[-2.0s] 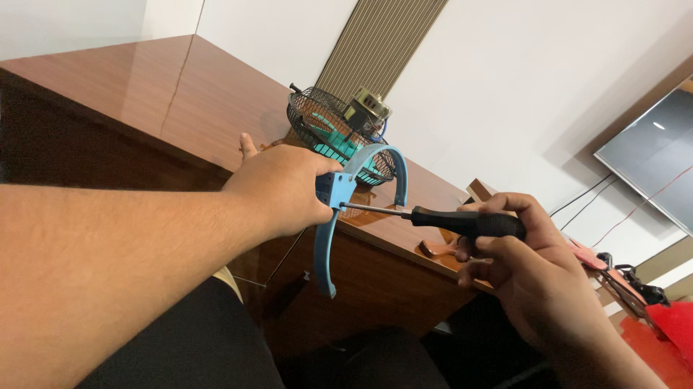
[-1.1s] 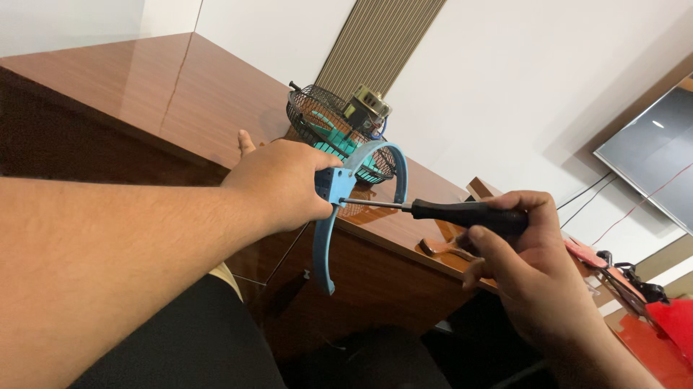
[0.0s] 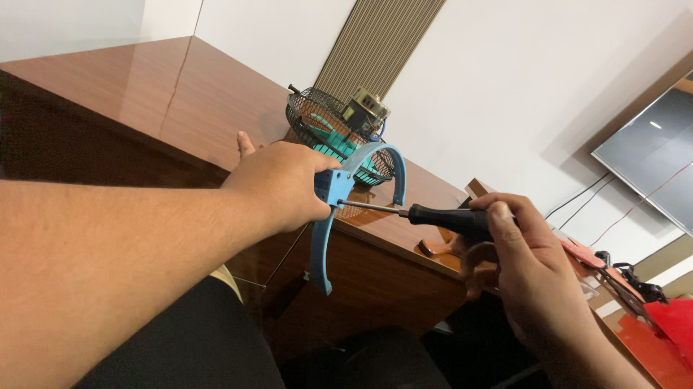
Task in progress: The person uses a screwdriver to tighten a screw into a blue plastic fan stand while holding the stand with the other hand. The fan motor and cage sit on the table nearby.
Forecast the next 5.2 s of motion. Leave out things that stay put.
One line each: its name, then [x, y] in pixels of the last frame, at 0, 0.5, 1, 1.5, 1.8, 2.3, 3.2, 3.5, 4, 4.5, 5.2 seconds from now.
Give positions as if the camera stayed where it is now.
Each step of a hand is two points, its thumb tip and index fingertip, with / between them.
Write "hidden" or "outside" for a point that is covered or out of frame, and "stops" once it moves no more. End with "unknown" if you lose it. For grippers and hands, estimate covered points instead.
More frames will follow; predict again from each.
left hand: [328, 207]/[339, 188] [328, 208]/[341, 182] [332, 210]/[342, 180] [327, 211]/[341, 182] [326, 210]/[342, 183] [325, 210]/[341, 176] [329, 211]/[341, 183] [325, 209]/[340, 183] [331, 208]/[336, 204] [332, 208]/[345, 178] [330, 214]/[346, 182]
right hand: [498, 212]/[473, 214] [486, 227]/[487, 205] [489, 216]/[466, 217] [495, 225]/[484, 199] [497, 212]/[466, 217] [501, 224]/[481, 211] [490, 225]/[478, 209] [483, 216]/[462, 216] [487, 229]/[488, 198] [496, 216]/[491, 198] [494, 225]/[489, 212]

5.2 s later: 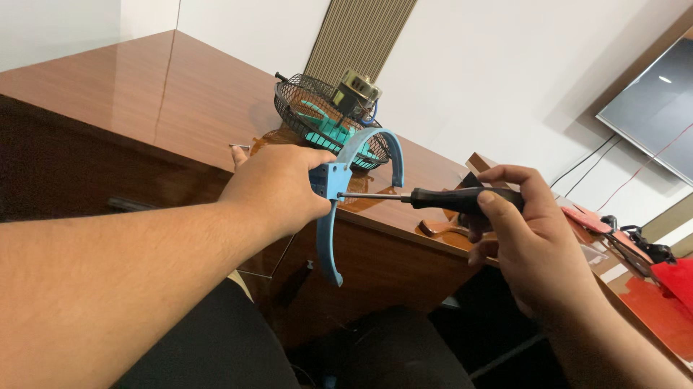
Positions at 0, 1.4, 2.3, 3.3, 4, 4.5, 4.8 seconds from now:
black-handled screwdriver: [432, 199] [424, 202] [420, 209] [426, 205] [427, 208] [429, 198] [431, 205]
right hand: [491, 200]/[485, 187] [484, 225]/[478, 181] [466, 241]/[457, 228] [474, 223]/[476, 189] [484, 187]/[453, 194] [480, 208]/[492, 161] [495, 182]/[460, 192]

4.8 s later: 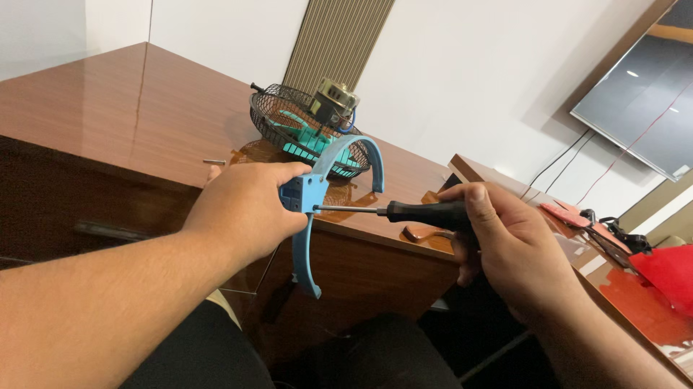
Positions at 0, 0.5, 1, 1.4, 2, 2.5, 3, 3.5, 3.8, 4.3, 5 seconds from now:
right hand: [472, 188]/[440, 198] [458, 202]/[449, 177] [466, 207]/[454, 193] [465, 202]/[450, 200] [455, 217]/[446, 178] [459, 208]/[454, 192] [485, 188]/[450, 198] [457, 213]/[458, 188] [456, 225]/[451, 196] [473, 192]/[438, 198] [474, 195]/[448, 198]

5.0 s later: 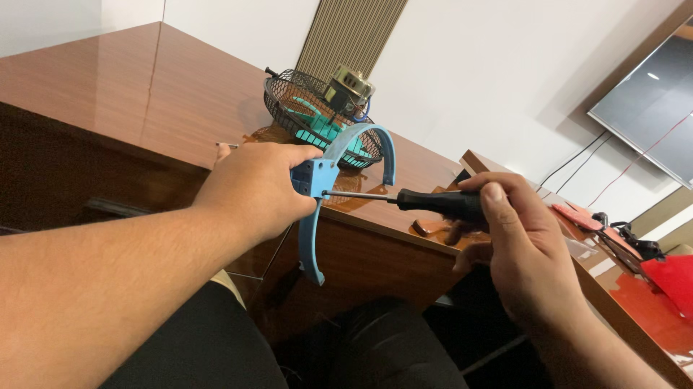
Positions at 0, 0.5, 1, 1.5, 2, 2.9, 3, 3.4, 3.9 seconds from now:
right hand: [492, 189]/[464, 191] [469, 208]/[472, 182] [511, 180]/[461, 190] [471, 211]/[462, 183] [470, 201]/[460, 188] [471, 197]/[456, 198] [469, 199]/[458, 181] [471, 204]/[453, 196] [481, 196]/[446, 199]

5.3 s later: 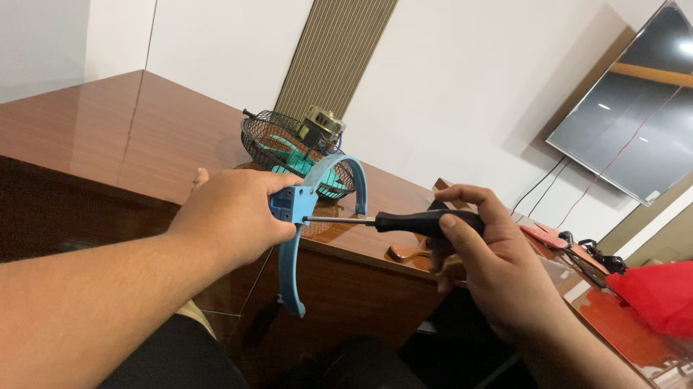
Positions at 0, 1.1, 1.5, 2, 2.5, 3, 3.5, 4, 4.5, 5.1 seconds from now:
right hand: [450, 221]/[437, 205] [462, 196]/[422, 209] [446, 226]/[439, 204] [450, 209]/[426, 216] [439, 226]/[443, 197] [443, 228]/[441, 206] [445, 211]/[422, 216] [440, 233]/[438, 206] [443, 220]/[432, 211] [443, 207]/[415, 218]

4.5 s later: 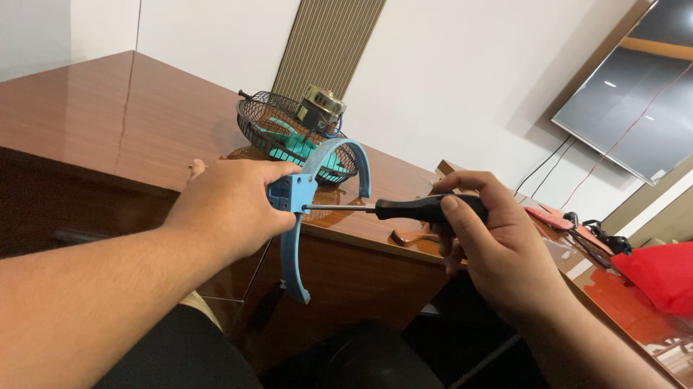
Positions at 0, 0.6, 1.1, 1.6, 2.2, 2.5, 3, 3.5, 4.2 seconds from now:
right hand: [449, 204]/[438, 195] [450, 190]/[420, 202] [447, 215]/[439, 196] [440, 216]/[436, 188] [440, 221]/[439, 190] [438, 227]/[434, 197] [444, 215]/[439, 188] [452, 192]/[420, 201] [432, 214]/[439, 178]

